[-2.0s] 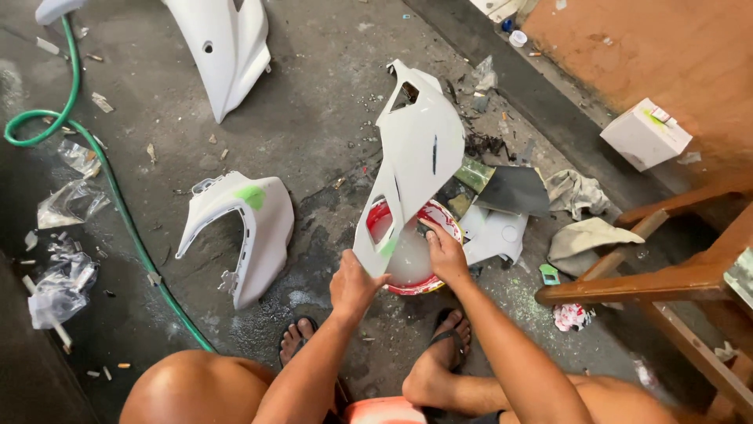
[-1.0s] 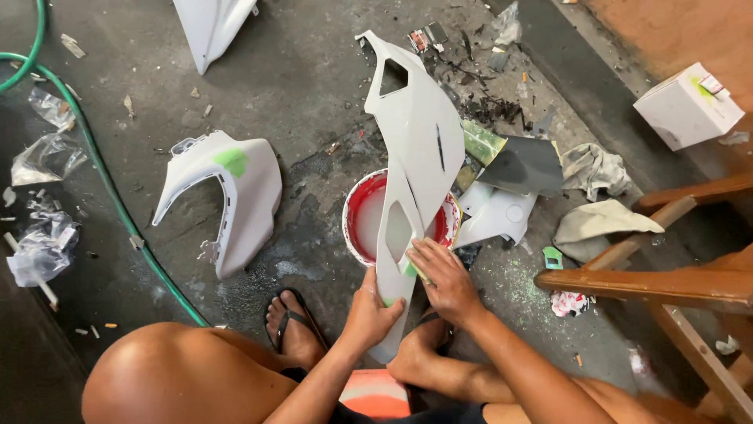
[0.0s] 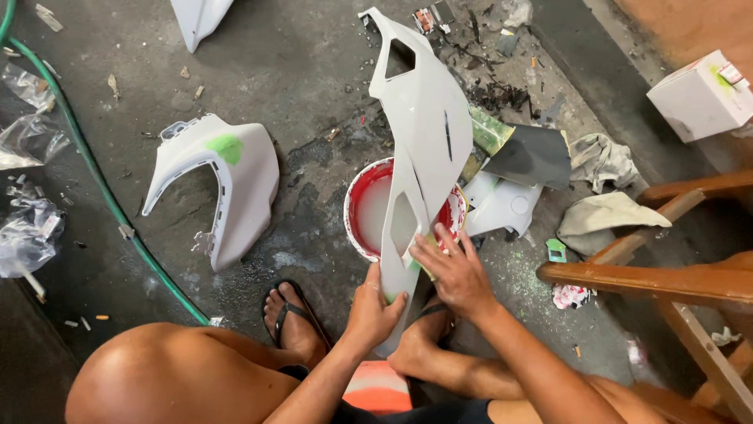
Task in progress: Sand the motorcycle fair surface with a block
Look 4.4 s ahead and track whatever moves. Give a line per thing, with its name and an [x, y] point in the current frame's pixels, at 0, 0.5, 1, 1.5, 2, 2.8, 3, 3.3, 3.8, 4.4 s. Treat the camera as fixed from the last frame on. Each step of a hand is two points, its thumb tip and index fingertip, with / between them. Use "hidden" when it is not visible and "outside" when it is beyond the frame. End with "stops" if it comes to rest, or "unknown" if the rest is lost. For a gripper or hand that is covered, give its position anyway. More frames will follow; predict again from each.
long white motorcycle fairing panel: [420, 157] [419, 156] [421, 159] [417, 158] [423, 122] [401, 121] [401, 121] [402, 117] [393, 121] [391, 118]
yellow-green sanding block: [427, 250] [426, 247] [429, 251] [428, 258] [437, 236] [423, 209] [408, 218] [410, 214] [417, 222] [413, 221]
left hand: [408, 297]/[390, 271] [408, 293]/[390, 269] [408, 296]/[389, 272] [407, 289]/[387, 276] [405, 265]/[381, 270] [406, 244]/[366, 210] [406, 250]/[364, 209] [408, 251]/[359, 212] [414, 251]/[366, 215] [416, 251]/[366, 215]
right hand: [436, 268]/[409, 248] [433, 269]/[409, 249] [436, 271]/[407, 253] [426, 262]/[413, 243] [441, 227]/[428, 214] [417, 210]/[409, 195] [405, 230]/[397, 210] [406, 218]/[405, 195] [404, 222]/[425, 211] [400, 222]/[417, 222]

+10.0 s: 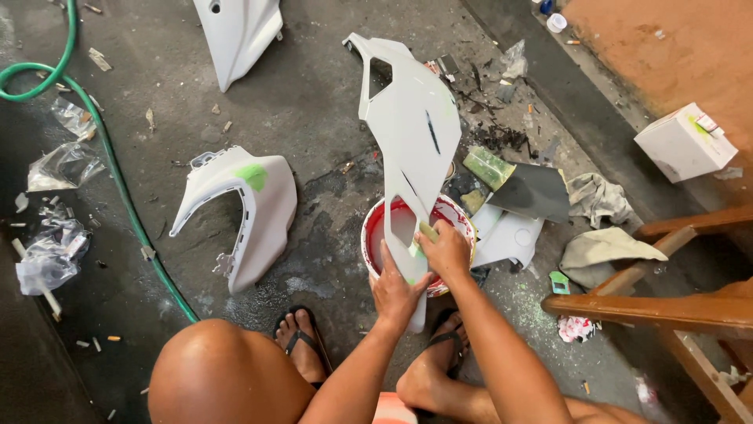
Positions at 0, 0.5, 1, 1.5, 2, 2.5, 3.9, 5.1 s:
right hand: [419, 236]/[433, 239] [413, 249]/[428, 250] [416, 247]/[429, 247] [417, 238]/[430, 240] [411, 249]/[424, 249] [416, 236]/[430, 236] [418, 237]/[432, 238] [414, 254]/[426, 253]

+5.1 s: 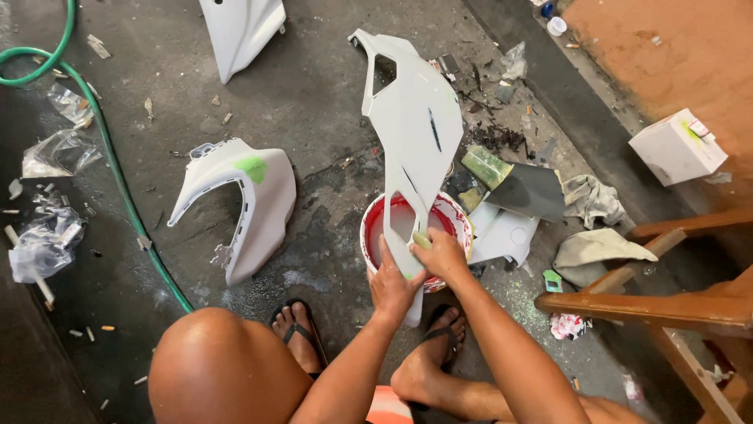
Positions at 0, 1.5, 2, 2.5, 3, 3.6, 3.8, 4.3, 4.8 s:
yellow-green sanding block: [421, 240] [433, 230] [432, 225] [427, 239] [426, 245] [438, 228] [436, 233] [430, 245] [432, 232]
right hand: [412, 249]/[424, 248] [422, 234]/[439, 242] [419, 229]/[436, 239] [414, 241]/[430, 247] [414, 250]/[431, 254] [430, 238]/[437, 229] [415, 247]/[421, 239] [418, 252]/[428, 248] [421, 236]/[435, 239]

